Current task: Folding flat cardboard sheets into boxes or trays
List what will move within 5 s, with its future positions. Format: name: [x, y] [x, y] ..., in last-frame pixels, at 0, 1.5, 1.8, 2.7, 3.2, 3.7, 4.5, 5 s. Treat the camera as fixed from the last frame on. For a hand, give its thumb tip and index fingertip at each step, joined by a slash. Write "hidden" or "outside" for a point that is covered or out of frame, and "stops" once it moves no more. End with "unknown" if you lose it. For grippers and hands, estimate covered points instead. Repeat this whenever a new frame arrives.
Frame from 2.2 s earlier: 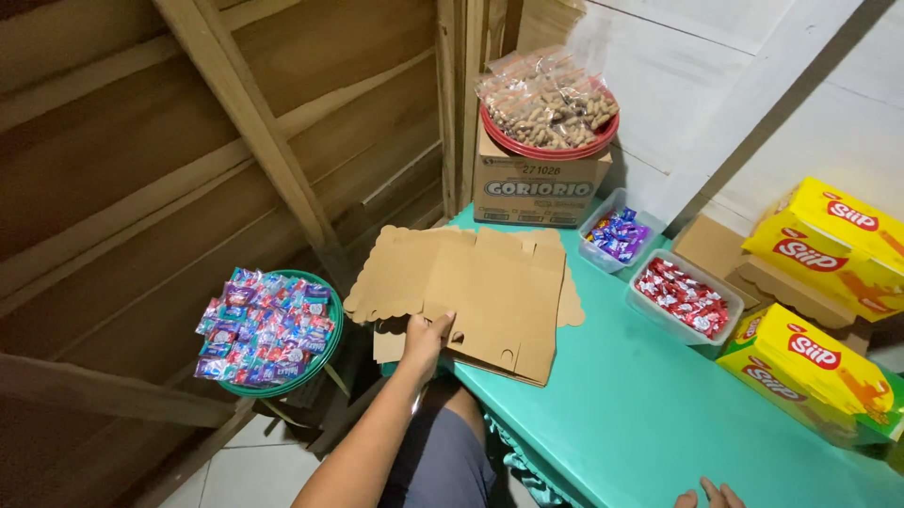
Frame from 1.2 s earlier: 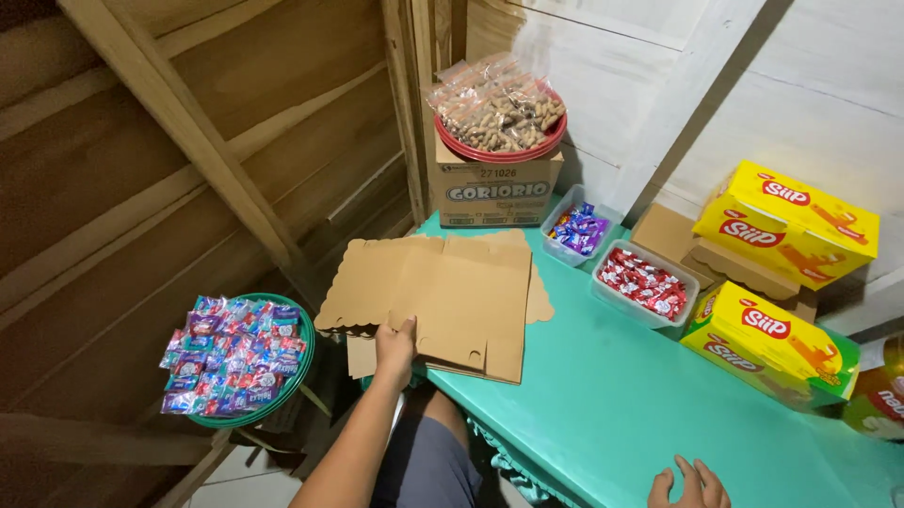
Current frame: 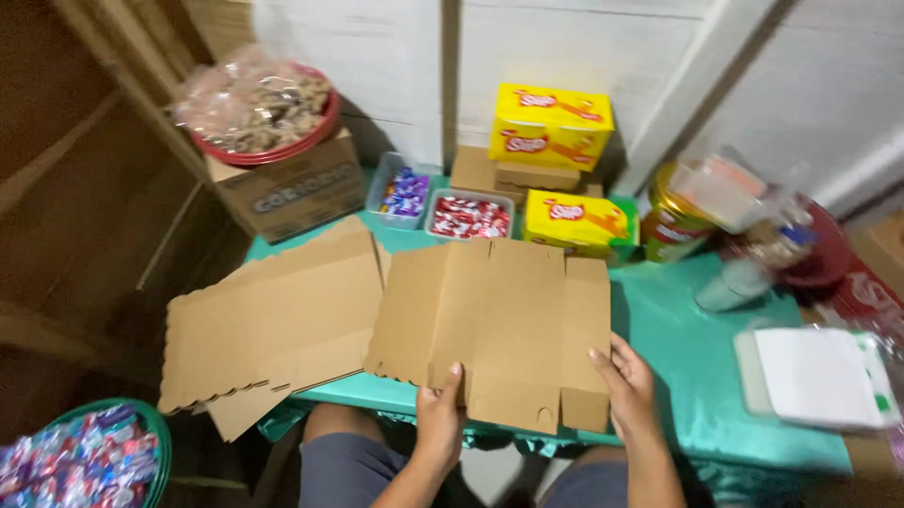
flat brown cardboard box blank: [494, 329] [549, 333] [547, 331] [542, 332] [543, 335] [536, 338] [558, 298] [549, 332]
left hand: [456, 367]/[459, 358] [507, 324]/[499, 291] [494, 329]/[477, 285] [466, 307]/[458, 282] [449, 302]/[434, 291] [450, 293]/[433, 283] [407, 276]/[425, 282] [431, 321]/[424, 302]
right hand: [594, 354]/[597, 332] [509, 322]/[518, 296] [529, 321]/[548, 295] [629, 329]/[648, 315] [642, 325]/[649, 321] [637, 324]/[647, 314] [670, 338]/[666, 357] [677, 373]/[661, 348]

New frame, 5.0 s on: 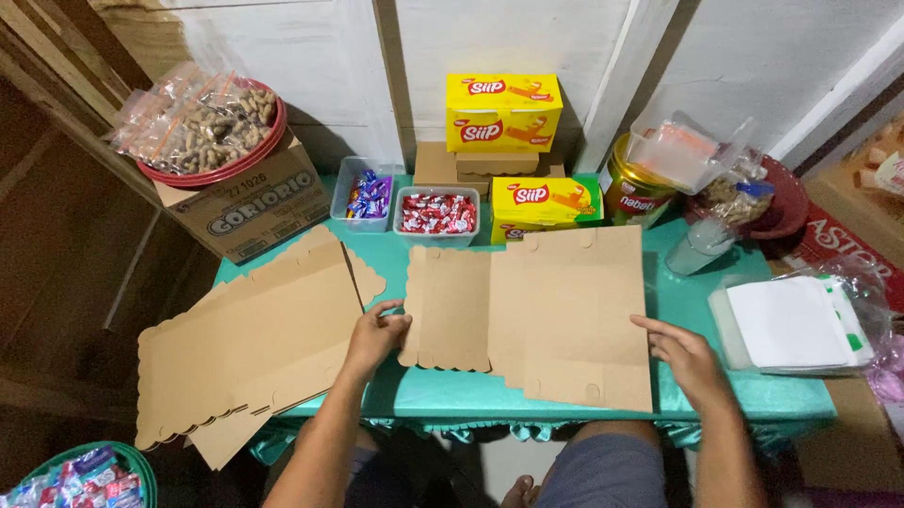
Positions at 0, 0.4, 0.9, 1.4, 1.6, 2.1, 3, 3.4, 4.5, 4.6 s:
flat brown cardboard box blank: [527, 316] [519, 330] [519, 323] [519, 324] [518, 325] [517, 326] stops
left hand: [409, 320]/[400, 303] [412, 338]/[408, 326] [480, 316]/[477, 296] [471, 314]/[462, 290] [464, 314]/[460, 292] [461, 317]/[456, 297] [399, 392]/[407, 364] [403, 370]/[405, 371] [401, 345]/[406, 341] [401, 344]/[408, 341]
right hand: [654, 339]/[636, 316] [624, 341]/[625, 330] [487, 327]/[484, 300] [531, 313]/[542, 286] [558, 308]/[573, 284] [566, 310]/[567, 289] [419, 395]/[417, 371] [417, 372]/[416, 369] [409, 360]/[410, 360] [422, 359]/[420, 357]

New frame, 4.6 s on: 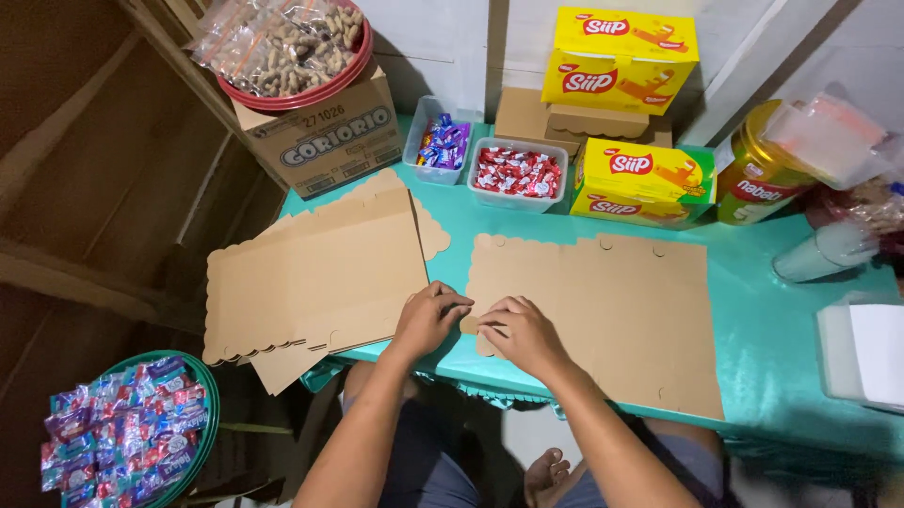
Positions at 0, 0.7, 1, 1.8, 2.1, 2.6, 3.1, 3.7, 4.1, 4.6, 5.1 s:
left hand: [464, 309]/[471, 307] [483, 353]/[494, 347] [501, 373]/[507, 348] [499, 324]/[492, 318] [489, 319]/[485, 316] [484, 315]/[484, 311] [485, 312]/[487, 313] [491, 326]/[496, 322] [498, 343]/[499, 339] [499, 345]/[502, 345] [563, 381]/[571, 357]
right hand: [485, 329]/[483, 326] [546, 372]/[551, 348] [549, 367]/[549, 354] [552, 337]/[552, 332] [547, 336]/[549, 336] [484, 330]/[484, 326] [514, 333]/[515, 331] [554, 349]/[557, 346] [552, 366]/[554, 364] [580, 379]/[582, 362] [586, 396]/[594, 364]

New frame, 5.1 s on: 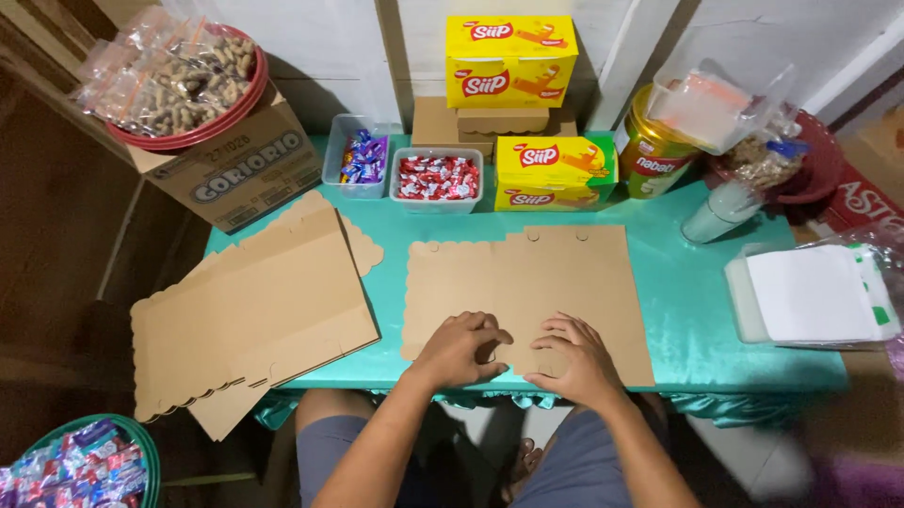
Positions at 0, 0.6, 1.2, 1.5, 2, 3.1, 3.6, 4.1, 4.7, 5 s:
left hand: [502, 371]/[507, 347] [508, 369]/[505, 350] [500, 345]/[499, 344] [497, 330]/[495, 330] [490, 327]/[488, 323] [496, 337]/[498, 334] [503, 355]/[497, 348] [542, 377]/[546, 346] [556, 367]/[559, 331] [558, 356]/[551, 348]
right hand: [530, 381]/[533, 349] [530, 378]/[532, 346] [535, 365]/[535, 344] [531, 335]/[533, 328] [530, 331]/[530, 330] [528, 333]/[529, 330] [526, 380]/[526, 362] [598, 386]/[600, 346] [608, 366]/[607, 347] [605, 344]/[600, 346]

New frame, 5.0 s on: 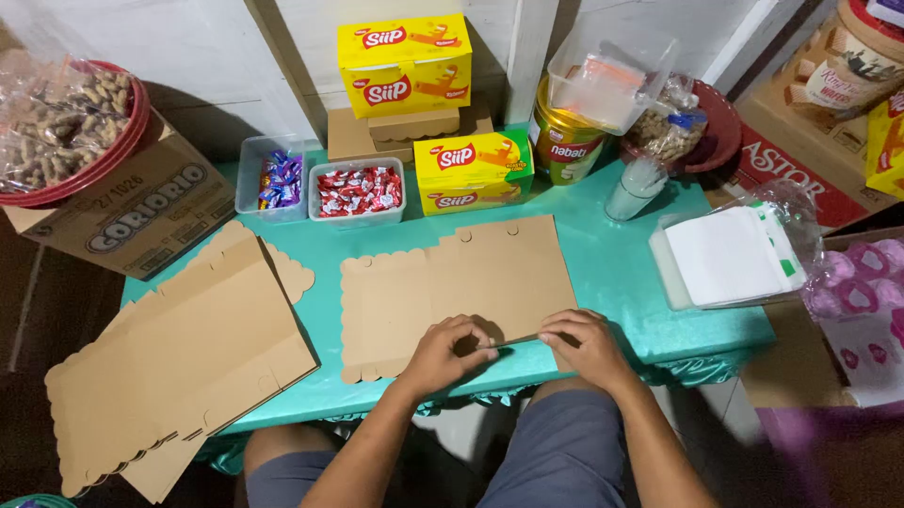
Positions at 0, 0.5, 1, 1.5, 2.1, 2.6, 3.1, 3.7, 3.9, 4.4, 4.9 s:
left hand: [495, 355]/[489, 348] [479, 317]/[472, 297] [473, 325]/[477, 309] [466, 319]/[473, 306] [471, 324]/[469, 295] [468, 341]/[476, 343] [496, 358]/[488, 353] [571, 346]/[563, 329] [573, 327]/[558, 324] [547, 319]/[546, 301] [541, 313]/[545, 298]
right hand: [542, 335]/[538, 337] [542, 307]/[542, 299] [541, 317]/[540, 315] [477, 325]/[476, 328] [541, 317]/[553, 287] [554, 338]/[547, 335] [577, 383]/[575, 347] [587, 339]/[581, 333] [583, 325]/[583, 322] [576, 320]/[576, 316] [554, 327]/[551, 324]

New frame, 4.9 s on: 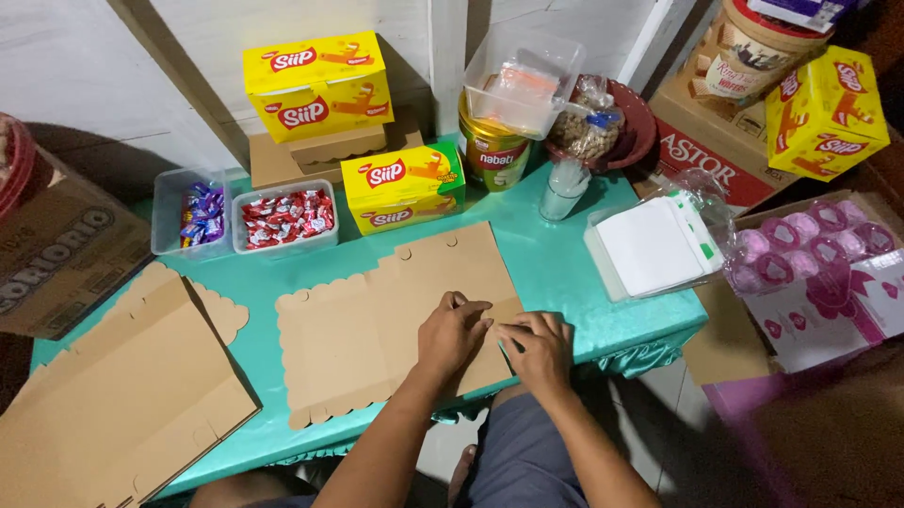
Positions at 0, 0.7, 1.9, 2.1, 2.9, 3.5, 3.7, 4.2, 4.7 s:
left hand: [486, 323]/[489, 308] [496, 362]/[503, 354] [285, 309]/[279, 293] [283, 316]/[280, 310] [280, 339]/[281, 327] [282, 343]/[278, 330] [281, 342]/[275, 337] [301, 303]/[296, 287] [294, 294]/[295, 289]
right hand: [502, 335]/[498, 332] [543, 329]/[533, 344] [291, 301]/[285, 298] [288, 308]/[288, 308] [293, 322]/[280, 322] [324, 317]/[310, 313] [354, 304]/[348, 294] [358, 280]/[356, 264] [357, 284]/[353, 272]

